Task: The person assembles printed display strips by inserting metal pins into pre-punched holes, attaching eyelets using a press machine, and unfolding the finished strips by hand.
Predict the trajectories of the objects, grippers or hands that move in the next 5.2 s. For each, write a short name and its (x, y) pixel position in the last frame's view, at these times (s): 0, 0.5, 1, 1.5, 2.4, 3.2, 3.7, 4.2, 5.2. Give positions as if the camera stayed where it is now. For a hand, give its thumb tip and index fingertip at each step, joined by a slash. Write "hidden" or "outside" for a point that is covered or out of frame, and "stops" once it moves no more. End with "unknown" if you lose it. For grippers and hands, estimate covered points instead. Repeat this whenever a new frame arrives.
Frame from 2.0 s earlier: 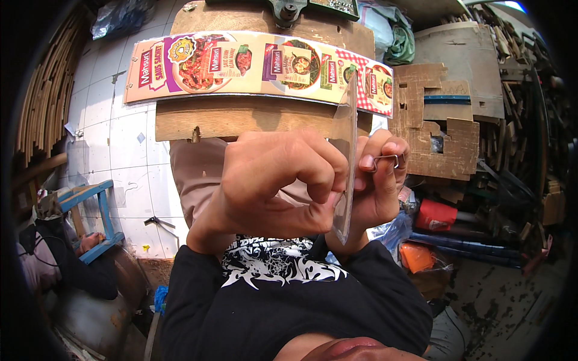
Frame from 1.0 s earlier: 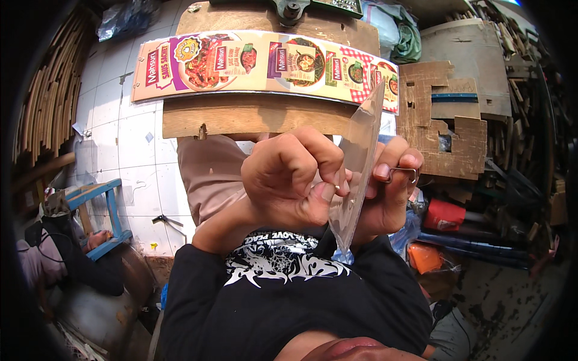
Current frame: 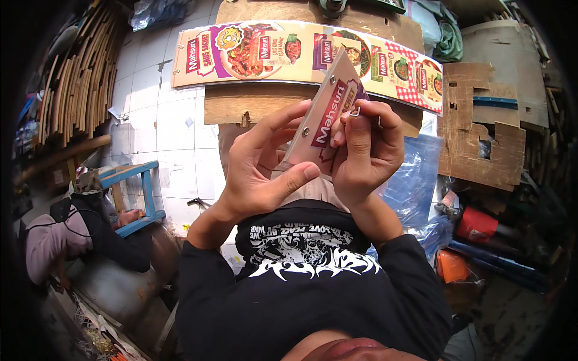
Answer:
printed Mahsuri display strip with grey back: (332, 122) (357, 119) (369, 130) (368, 141) (359, 129) (288, 238) (289, 237) (290, 238) (300, 233)
small bent metal wire pin: (364, 113) (321, 154) (323, 163) (310, 167) hidden (317, 206) (310, 206) (312, 210) (333, 185)
left hand: (315, 178)/(307, 104) (291, 166)/(291, 128) (296, 173)/(292, 147) (297, 176)/(285, 157) (319, 174)/(302, 152) (278, 193)/(293, 187) (273, 202)/(297, 186) (273, 202)/(300, 185) (273, 201)/(299, 181)
right hand: (358, 119)/(363, 102) (317, 150)/(321, 135) (320, 158)/(324, 140) (336, 182)/(327, 151) (350, 161)/(341, 148) (303, 201)/(313, 190) (302, 198)/(306, 192) (303, 198)/(307, 195) (320, 183)/(329, 174)

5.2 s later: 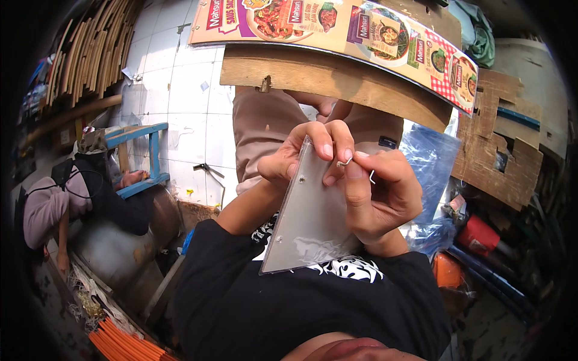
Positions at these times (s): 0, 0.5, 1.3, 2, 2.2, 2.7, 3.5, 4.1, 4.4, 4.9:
printed Mahsuri display strip with grey back: (314, 217) (317, 207) (314, 205) (310, 213) (309, 217) (306, 223) (311, 210) stops
small bent metal wire pin: (359, 168) (366, 153) (344, 172) (336, 178) (336, 181) (332, 203) (342, 174) stops
left hand: (289, 176)/(322, 157) (287, 165)/(321, 145) (297, 157)/(329, 146) (297, 161)/(328, 150) (296, 164)/(325, 155) (300, 180)/(326, 170) (299, 163)/(328, 153) (294, 164)/(329, 154) stops
right hand: (344, 163)/(357, 155) (358, 149)/(370, 141) (337, 164)/(346, 157) (325, 166)/(333, 161) (327, 169)/(335, 165) (326, 194)/(338, 188) (330, 166)/(340, 157) (331, 166)/(340, 160) (329, 166)/(339, 161) (327, 168)/(336, 162)

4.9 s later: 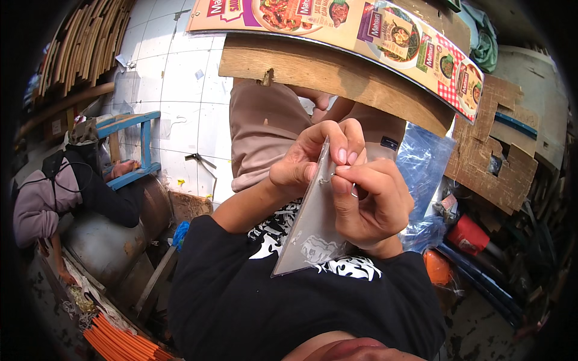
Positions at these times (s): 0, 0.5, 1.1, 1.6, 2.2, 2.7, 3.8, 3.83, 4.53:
printed Mahsuri display strip with grey back: (315, 218) (312, 222) (313, 220) (314, 222) (312, 225) (311, 223) (392, 214) (400, 215) (419, 224)
small bent metal wire pin: (346, 183) (336, 194) (341, 191) (337, 196) (341, 200) (329, 202) (427, 157) (434, 158) (463, 159)
left hand: (301, 174)/(336, 162) (301, 173)/(339, 161) (298, 173)/(336, 160) (300, 174)/(337, 163) (291, 185)/(340, 168) (287, 186)/(341, 165) (393, 174)/(400, 161) (400, 175)/(409, 162) (427, 190)/(427, 172)
right hand: (334, 174)/(345, 169) (327, 180)/(338, 176) (337, 180)/(343, 172) (335, 183)/(336, 175) (336, 180)/(340, 178) (330, 183)/(330, 177) (415, 154)/(415, 144) (423, 155)/(423, 144) (461, 162)/(462, 147)

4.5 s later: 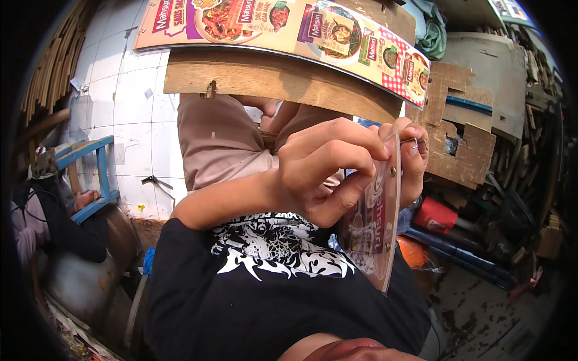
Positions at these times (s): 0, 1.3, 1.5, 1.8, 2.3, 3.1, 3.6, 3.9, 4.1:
printed Mahsuri display strip with grey back: (374, 212) (345, 240) (369, 167) (340, 121) (337, 122) (322, 206) (306, 198) (348, 166) (377, 129)
small bent metal wire pin: (410, 142) (371, 144) (440, 114) (405, 89) (378, 93) (330, 141) hidden hidden hidden
left hand: (376, 178)/(372, 160) (324, 189)/(322, 191) (310, 119)/(318, 104) (291, 87)/(293, 69) (278, 90)/(280, 70) (268, 170)/(264, 174) (288, 182)/(292, 182) (318, 129)/(342, 95) (327, 61)/(340, 47)
right hand: (408, 145)/(407, 131) (368, 150)/(360, 137) (435, 119)/(427, 104) (404, 94)/(398, 86) (375, 98)/(371, 91) (321, 154)/(317, 151) (323, 160)/(321, 165) (385, 129)/(383, 133) (425, 107)/(423, 111)

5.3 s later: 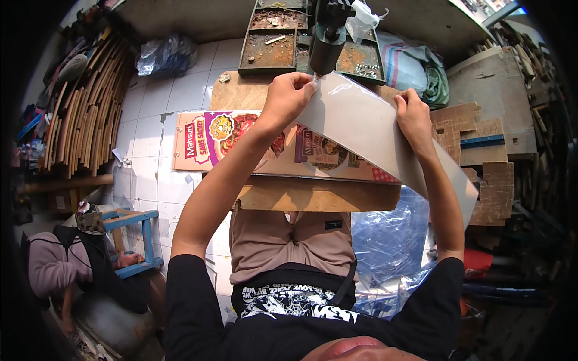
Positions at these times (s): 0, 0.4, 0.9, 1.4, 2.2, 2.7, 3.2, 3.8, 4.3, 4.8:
printed Mahsuri display strip with grey back: (375, 135) (372, 134) (376, 133) (375, 134) (371, 213) (386, 250) (383, 253) (388, 239) (387, 161) (380, 131)
left hand: (315, 85)/(313, 82) (314, 89)/(314, 79) (312, 101)/(312, 86) (311, 103)/(302, 93) (314, 188)/(309, 123) (338, 232)/(348, 201) (346, 223)/(353, 199) (336, 208)/(340, 204) (319, 141)/(347, 143) (318, 98)/(318, 101)
right hand: (399, 95)/(402, 98) (397, 98)/(400, 101) (396, 97)/(401, 100) (398, 97)/(402, 101) (365, 196)/(365, 204) (316, 259)/(322, 265) (316, 261)/(320, 267) (332, 233)/(334, 233) (421, 136)/(420, 139) (406, 97)/(408, 98)

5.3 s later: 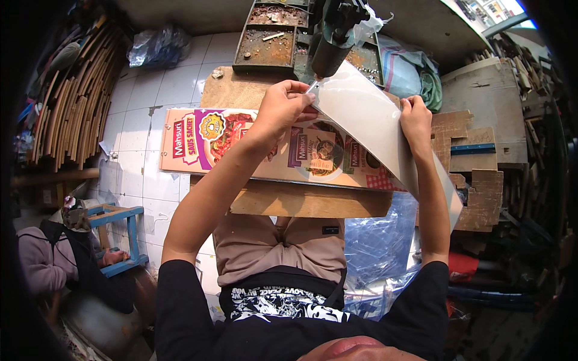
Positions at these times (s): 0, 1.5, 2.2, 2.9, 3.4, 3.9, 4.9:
printed Mahsuri display strip with grey back: (379, 131) (377, 128) (386, 168) (383, 245) (374, 279) (333, 311) (292, 237)
left hand: (315, 95)/(311, 92) (304, 95)/(301, 91) (314, 140)/(320, 133) (299, 246)/(310, 227) (294, 279)/(293, 275) (263, 331)/(285, 297) (223, 218)/(222, 195)
right hand: (405, 99)/(408, 101) (405, 95)/(408, 98) (435, 142)/(435, 143) (470, 224)/(469, 222) (464, 256)/(463, 251) (369, 241)/(366, 241) (337, 207)/(334, 210)

